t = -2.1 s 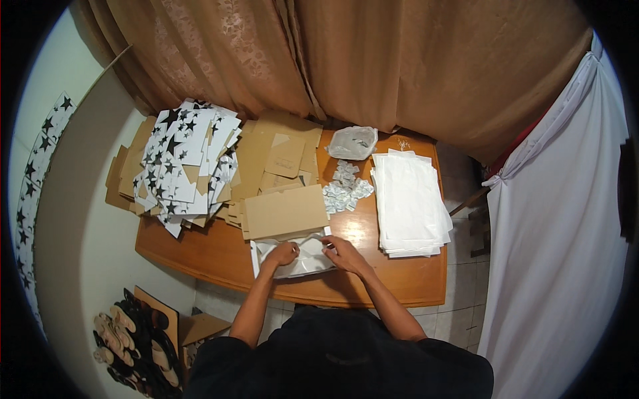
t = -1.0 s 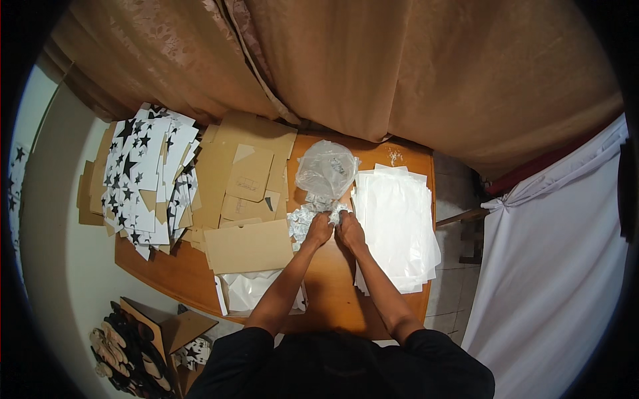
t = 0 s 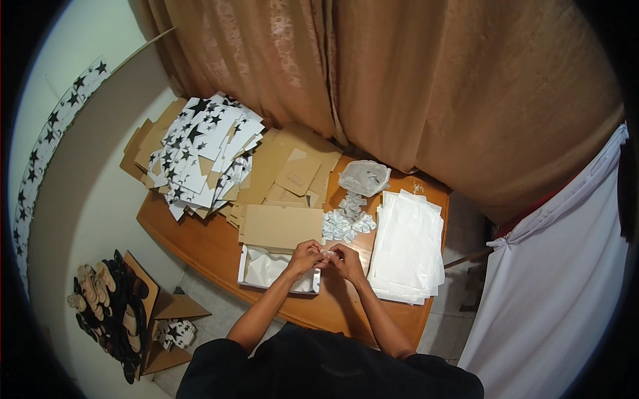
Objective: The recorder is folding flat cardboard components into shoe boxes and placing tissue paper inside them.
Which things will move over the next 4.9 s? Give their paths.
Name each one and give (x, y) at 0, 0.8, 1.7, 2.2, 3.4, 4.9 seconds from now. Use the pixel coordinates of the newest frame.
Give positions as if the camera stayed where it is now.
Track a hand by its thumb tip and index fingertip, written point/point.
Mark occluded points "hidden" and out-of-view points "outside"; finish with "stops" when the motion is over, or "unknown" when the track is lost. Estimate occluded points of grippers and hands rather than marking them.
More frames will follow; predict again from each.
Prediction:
star-patterned shoe box: (280, 263) (280, 263) (277, 263) (263, 267) (278, 270) (280, 269)
small silica gel packet: (326, 253) (285, 258) hidden hidden hidden hidden
left hand: (325, 253)/(323, 251) (278, 266)/(281, 251) (278, 211)/(281, 200) (262, 247)/(266, 240) (273, 293)/(275, 282) (270, 294)/(275, 286)
right hand: (327, 256)/(331, 252) (291, 264)/(293, 257) (295, 213)/(297, 202) (284, 245)/(285, 240) (299, 292)/(295, 279) (288, 297)/(286, 289)

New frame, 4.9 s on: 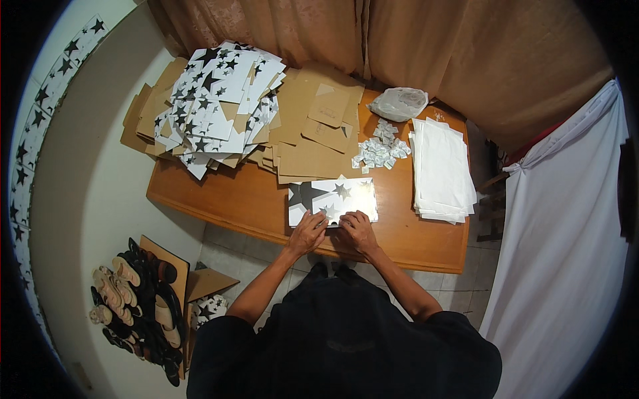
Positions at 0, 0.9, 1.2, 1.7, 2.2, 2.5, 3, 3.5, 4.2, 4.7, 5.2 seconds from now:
star-patterned shoe box: (332, 201) (332, 201) (332, 202) (332, 201) (332, 201) (332, 201) (332, 200) (331, 203) (326, 215) (261, 287) outside
left hand: (322, 234)/(327, 223) (313, 229)/(315, 222) (314, 231)/(316, 223) (327, 231)/(328, 220) (328, 230)/(326, 221) (328, 230)/(327, 221) (326, 230)/(328, 223) (349, 234)/(346, 231) (358, 243)/(332, 243) (294, 311)/(263, 320) outside
right hand: (342, 232)/(341, 223) (340, 230)/(340, 222) (340, 231)/(339, 223) (342, 236)/(337, 228) (340, 236)/(334, 226) (341, 235)/(335, 226) (343, 231)/(338, 223) (371, 184)/(372, 174) (363, 219)/(352, 191) (303, 275)/(277, 243) outside

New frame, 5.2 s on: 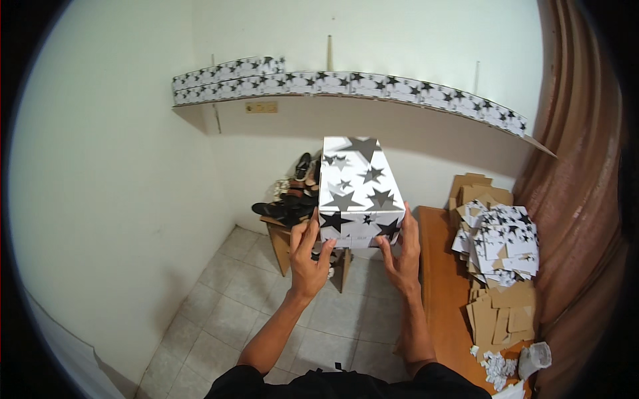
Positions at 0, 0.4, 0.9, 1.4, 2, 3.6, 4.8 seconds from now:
star-patterned shoe box: (359, 192) (286, 123) (269, 78) (259, 66) (260, 61) (270, 67) hidden
left hand: (330, 241)/(315, 214) (262, 163)/(245, 138) (252, 102)/(239, 85) (246, 79)/(238, 67) (250, 70)/(244, 59) (253, 120)/(254, 112) (387, 248)/(394, 249)
right hand: (379, 238)/(407, 205) (311, 157)/(335, 122) (286, 97)/(303, 73) (274, 74)/(284, 56) (272, 66)/(280, 51) (280, 116)/(287, 101) (399, 281)/(416, 284)

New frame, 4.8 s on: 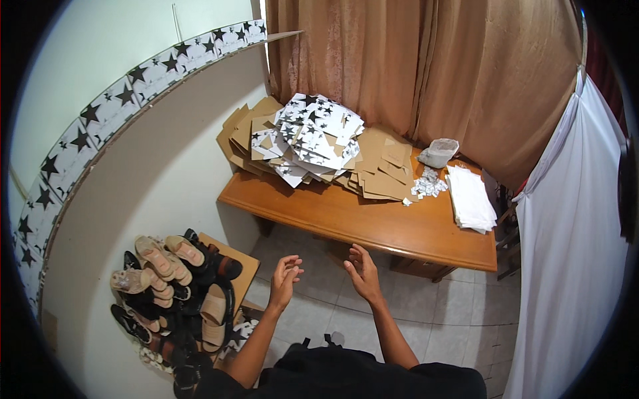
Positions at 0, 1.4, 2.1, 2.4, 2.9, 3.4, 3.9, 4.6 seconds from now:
star-patterned folding shoe box blank: (318, 132) (318, 132) (315, 120) (314, 113) (326, 90) (349, 120) (389, 134) (447, 203)
left hand: (295, 268)/(296, 257) (301, 155)/(295, 147) (303, 156)/(304, 139) (305, 138)/(313, 128) (302, 109)/(304, 103) (325, 151)/(329, 142) (374, 136)/(373, 127) (411, 201)/(419, 185)
right hand: (345, 265)/(354, 246) (325, 151)/(330, 144) (317, 162)/(325, 138) (315, 143)/(328, 121) (352, 125)/(349, 129) (369, 130)/(366, 129) (395, 159)/(400, 151) (471, 222)/(473, 216)

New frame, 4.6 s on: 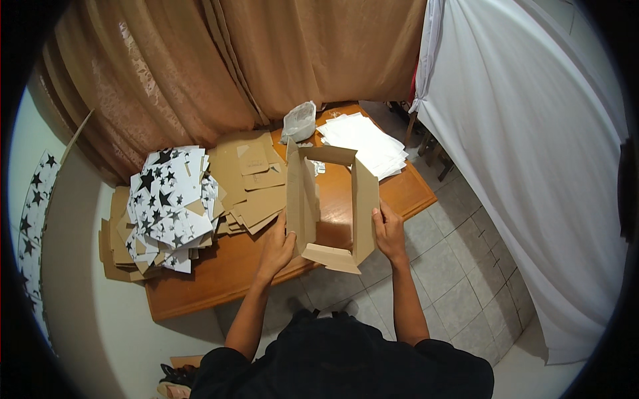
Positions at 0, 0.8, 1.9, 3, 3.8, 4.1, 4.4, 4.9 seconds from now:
star-patterned folding shoe box blank: (332, 207) (351, 189) (339, 192) (340, 188) (343, 192) (341, 190) (340, 187) (341, 185)
left hand: (290, 233)/(287, 206) (319, 216)/(313, 194) (339, 216)/(321, 201) (355, 218)/(327, 195) (363, 236)/(347, 199) (361, 234)/(346, 201) (350, 219)/(341, 199) (341, 216)/(347, 208)
right hand: (376, 210)/(374, 196) (383, 182)/(380, 174) (351, 184)/(353, 170) (347, 197)/(337, 156) (351, 199)/(342, 155) (349, 196)/(349, 158) (355, 197)/(358, 183) (354, 221)/(359, 218)

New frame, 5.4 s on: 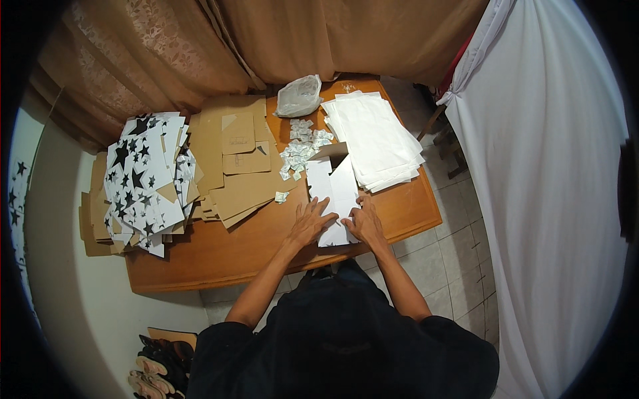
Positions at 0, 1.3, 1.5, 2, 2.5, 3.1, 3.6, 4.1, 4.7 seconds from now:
star-patterned folding shoe box blank: (332, 197) (331, 198) (332, 198) (333, 206) (327, 213) stops
left hand: (327, 228)/(336, 217) (324, 230)/(336, 210) (324, 229)/(337, 211) (325, 237)/(328, 209) (321, 236)/(325, 201) (323, 237)/(329, 204) (322, 236)/(325, 205) stops
right hand: (344, 222)/(353, 218) (345, 222)/(354, 203) (344, 219)/(362, 196) (343, 229)/(359, 206) (343, 224)/(355, 199) (337, 183)/(324, 178) (340, 198)/(330, 192) (337, 196)/(335, 181) (342, 204)/(358, 181)

